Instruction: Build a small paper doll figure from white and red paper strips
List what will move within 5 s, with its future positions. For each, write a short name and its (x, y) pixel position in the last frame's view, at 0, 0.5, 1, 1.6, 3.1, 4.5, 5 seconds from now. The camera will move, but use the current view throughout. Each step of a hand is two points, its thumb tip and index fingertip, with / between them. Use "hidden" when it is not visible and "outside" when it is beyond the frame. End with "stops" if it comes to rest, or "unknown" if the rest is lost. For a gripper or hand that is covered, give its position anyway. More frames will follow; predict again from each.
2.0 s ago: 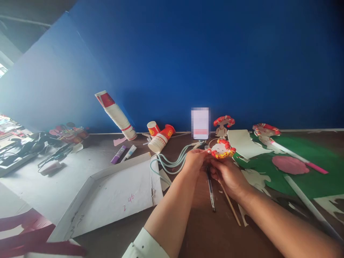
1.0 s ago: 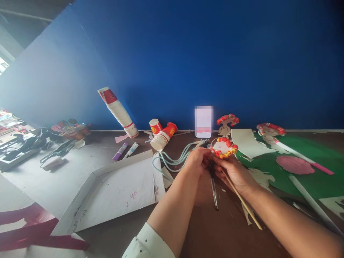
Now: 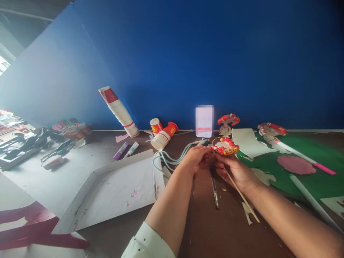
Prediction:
paper doll head with red and yellow headdress: (225, 147) (224, 148) (220, 150) (204, 137) (224, 145) (229, 146) (229, 146)
thin wooden stick: (241, 194) (240, 194) (242, 198) (238, 194) (208, 221) stops
left hand: (215, 145)/(210, 150) (216, 147)/(209, 151) (213, 141)/(212, 150) (202, 139)/(198, 141) (233, 150)/(222, 141) (230, 153)/(218, 148) (224, 155)/(218, 150)
right hand: (215, 154)/(216, 151) (214, 156)/(215, 152) (210, 159)/(210, 158) (206, 167)/(205, 167) (230, 145)/(232, 143) unknown

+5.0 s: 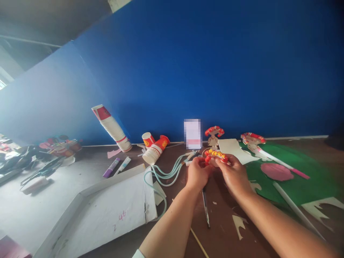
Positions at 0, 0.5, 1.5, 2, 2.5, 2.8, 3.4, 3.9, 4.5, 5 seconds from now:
paper doll head with red and yellow headdress: (216, 157) (216, 156) (213, 159) (213, 160) (213, 160) (213, 161) (210, 163) (211, 162) (211, 163) (207, 166)
left hand: (213, 166)/(207, 161) (215, 165)/(208, 160) (209, 160)/(206, 158) (207, 160)/(206, 158) (206, 161)/(207, 160) (205, 159)/(207, 161) (205, 157)/(204, 164) (203, 154)/(206, 161) (208, 161)/(201, 152) (207, 160)/(205, 158)
right hand: (216, 157)/(218, 157) (216, 158)/(219, 157) (213, 160)/(215, 158) (214, 160)/(216, 158) (215, 161)/(216, 160) (214, 160)/(216, 160) (212, 162)/(213, 160) (213, 161)/(215, 160) (210, 161)/(211, 157) (207, 165)/(206, 161)

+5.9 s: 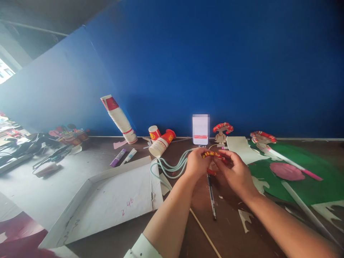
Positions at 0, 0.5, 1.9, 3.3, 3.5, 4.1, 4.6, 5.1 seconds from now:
paper doll head with red and yellow headdress: (213, 161) (215, 162) (213, 164) (214, 164) (215, 166) stops
left hand: (210, 158)/(213, 155) (214, 159)/(213, 155) (212, 160)/(212, 158) (216, 163)/(218, 155) (218, 162)/(219, 157) (216, 160)/(216, 157) (214, 160)/(215, 158) (213, 160)/(214, 158)
right hand: (215, 157)/(219, 151) (217, 157)/(217, 152) (220, 157)/(215, 154) (218, 155)/(218, 153) (219, 155)/(219, 155) (218, 157)/(217, 155) (218, 157)/(218, 156) (215, 159)/(216, 159)

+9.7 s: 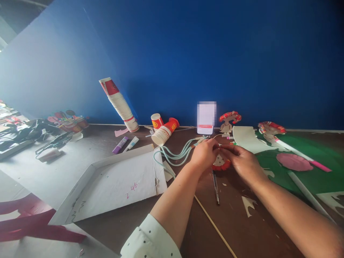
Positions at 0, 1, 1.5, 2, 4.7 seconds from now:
paper doll head with red and yellow headdress: (220, 159) (219, 158) (225, 148) (220, 148) (224, 144)
left hand: (218, 150)/(219, 148) (218, 148)/(220, 148) (228, 146)/(214, 139) (223, 153)/(217, 143) (221, 147)/(215, 141)

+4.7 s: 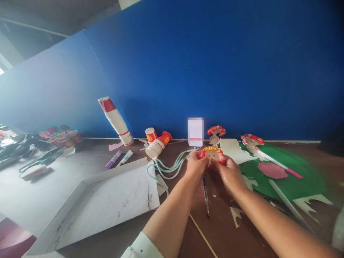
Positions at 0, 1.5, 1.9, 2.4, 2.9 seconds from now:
paper doll head with red and yellow headdress: (212, 156) (209, 164) stops
white paper doll body cutout: (250, 183) (250, 183) (240, 186) (244, 188) (244, 178)
left hand: (210, 159)/(205, 153) (202, 163)/(198, 156) stops
right hand: (211, 158)/(212, 156) (250, 185)/(254, 189) (250, 189)/(248, 189) (250, 182)/(255, 186) (247, 169)/(255, 174)

